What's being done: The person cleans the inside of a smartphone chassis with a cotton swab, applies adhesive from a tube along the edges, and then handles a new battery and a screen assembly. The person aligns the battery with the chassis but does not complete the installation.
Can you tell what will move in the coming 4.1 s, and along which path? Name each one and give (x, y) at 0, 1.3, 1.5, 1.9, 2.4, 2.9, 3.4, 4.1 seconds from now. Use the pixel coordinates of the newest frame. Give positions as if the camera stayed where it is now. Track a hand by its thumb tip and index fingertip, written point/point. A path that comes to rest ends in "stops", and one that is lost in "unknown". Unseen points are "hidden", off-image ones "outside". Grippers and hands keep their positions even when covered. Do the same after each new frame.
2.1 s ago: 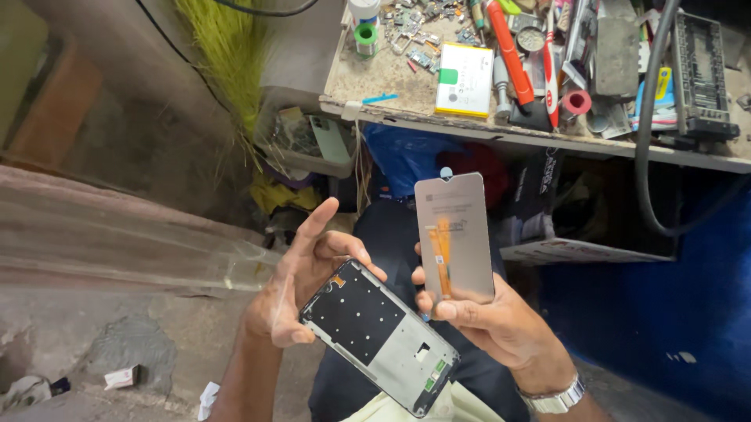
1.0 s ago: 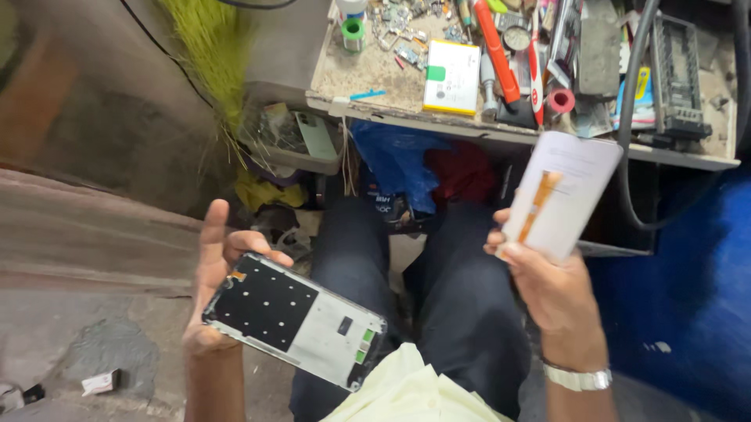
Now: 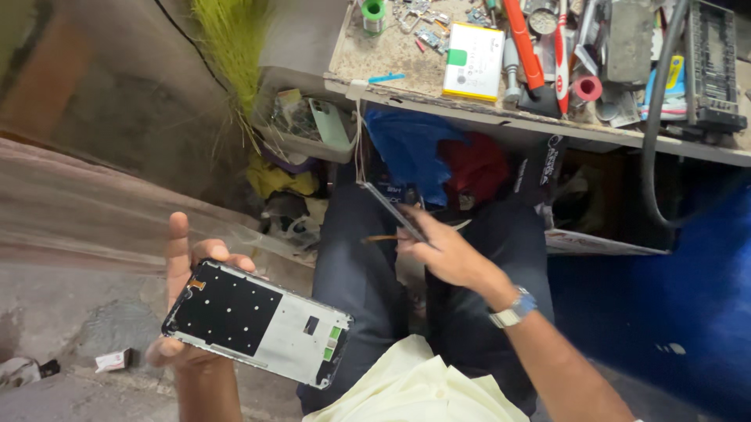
smartphone chassis with black and silver plate: (258, 324) (350, 325) (349, 322) (325, 305) (285, 308) (293, 313) (270, 317) (256, 320)
phone screen assembly with orange flex cable: (399, 216) (386, 208) (381, 212) (332, 218) (282, 221) (294, 225) (264, 225) (248, 229)
left hand: (175, 347)/(185, 230) (290, 298)/(353, 243) (295, 299)/(355, 245) (271, 285)/(320, 230) (218, 297)/(267, 239) (230, 299)/(279, 239) (192, 322)/(251, 246) (183, 329)/(234, 260)
right hand: (409, 245)/(401, 213) (406, 222)/(396, 234) (397, 225)/(389, 231) (402, 215)/(393, 219) (384, 255)/(383, 242) (444, 255)/(442, 254) (422, 310)/(416, 304) (394, 328)/(393, 330)

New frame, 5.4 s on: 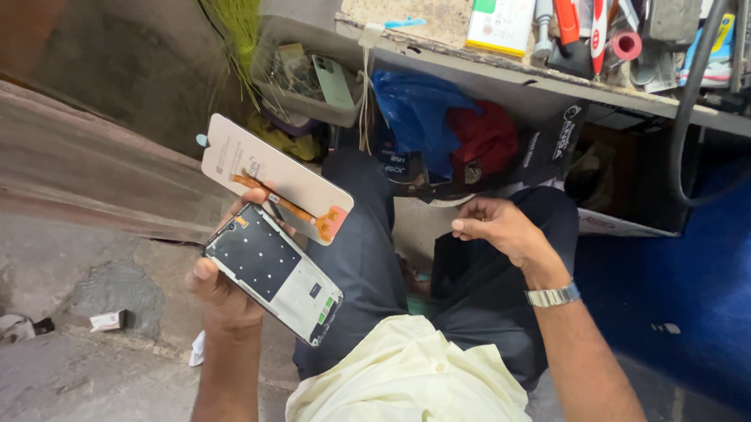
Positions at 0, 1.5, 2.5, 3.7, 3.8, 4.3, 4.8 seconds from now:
smartphone chassis with black and silver plate: (275, 273) (335, 256) (328, 236) (359, 262) (359, 260) (358, 267) (393, 252)
phone screen assembly with orange flex cable: (277, 179) (498, 189) (431, 237) (381, 256) (380, 256) (374, 263) (396, 248)
left hand: (203, 266)/(264, 200) (264, 210)/(327, 152) (253, 212)/(293, 122) (316, 295)/(313, 146) (316, 298)/(313, 148) (306, 308)/(310, 152) (341, 250)/(342, 202)
right hand: (458, 224)/(458, 222) (558, 210)/(492, 187) (451, 300)/(460, 223) (391, 319)/(424, 224) (391, 320)/(424, 225) (388, 325)/(423, 226) (411, 300)/(444, 221)

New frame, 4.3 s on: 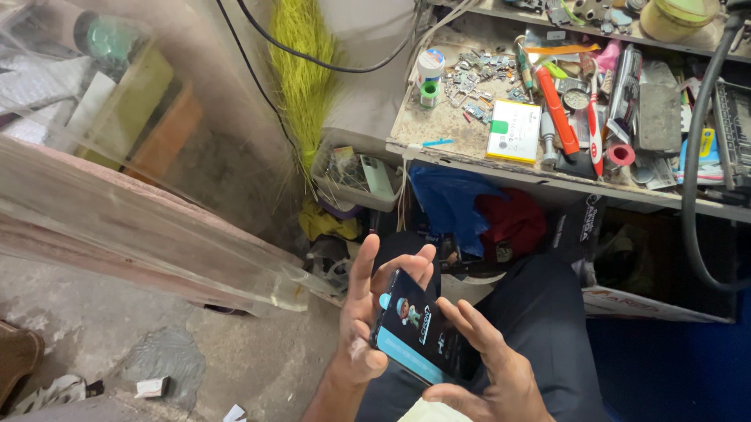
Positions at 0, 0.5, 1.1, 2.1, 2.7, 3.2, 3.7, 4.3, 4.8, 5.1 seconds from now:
smartphone chassis with black and silver plate: (408, 332) (436, 324) (436, 335) (443, 315) (454, 303) (457, 304) (456, 315) (467, 333) (449, 307) (443, 326)
phone screen assembly with orange flex cable: (420, 332) (439, 321) (437, 332) (443, 316) (455, 301) (457, 303) (456, 314) (467, 345) (447, 309) (443, 326)
left hand: (367, 361)/(374, 237) (391, 319)/(393, 278) (387, 331)/(388, 300) (403, 308)/(400, 294) (421, 301)/(411, 282) (424, 304)/(414, 286) (411, 310)/(410, 294) (406, 333)/(403, 308) (445, 322)/(427, 274) (439, 329)/(436, 274)
right hand: (430, 397)/(463, 303) (452, 372)/(481, 298) (502, 353)/(491, 337) (491, 320)/(488, 313) (500, 310)/(496, 300) (501, 310)/(499, 306) (511, 316)/(498, 308) (522, 356)/(522, 334) (479, 364)/(478, 351) (543, 329)/(553, 307)

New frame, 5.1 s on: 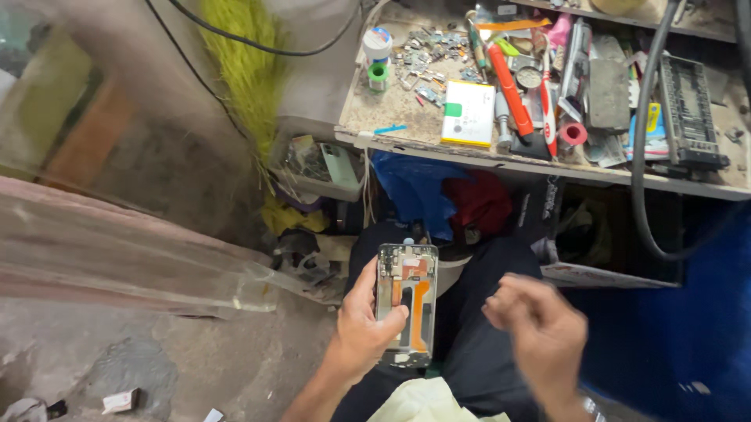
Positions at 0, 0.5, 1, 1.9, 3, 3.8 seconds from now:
smartphone chassis with black and silver plate: (406, 305) (427, 328) (425, 314) (424, 327) (422, 328) (417, 330)
left hand: (402, 308)/(396, 253) (419, 328)/(438, 263) (407, 322)/(407, 296) (409, 329)/(410, 310) (406, 334)/(410, 316) (401, 337)/(404, 318)
right hand: (503, 296)/(512, 273) (491, 306)/(491, 257) (460, 311)/(447, 300) (449, 330)/(438, 312) (447, 322)/(439, 314) (444, 323)/(437, 316)

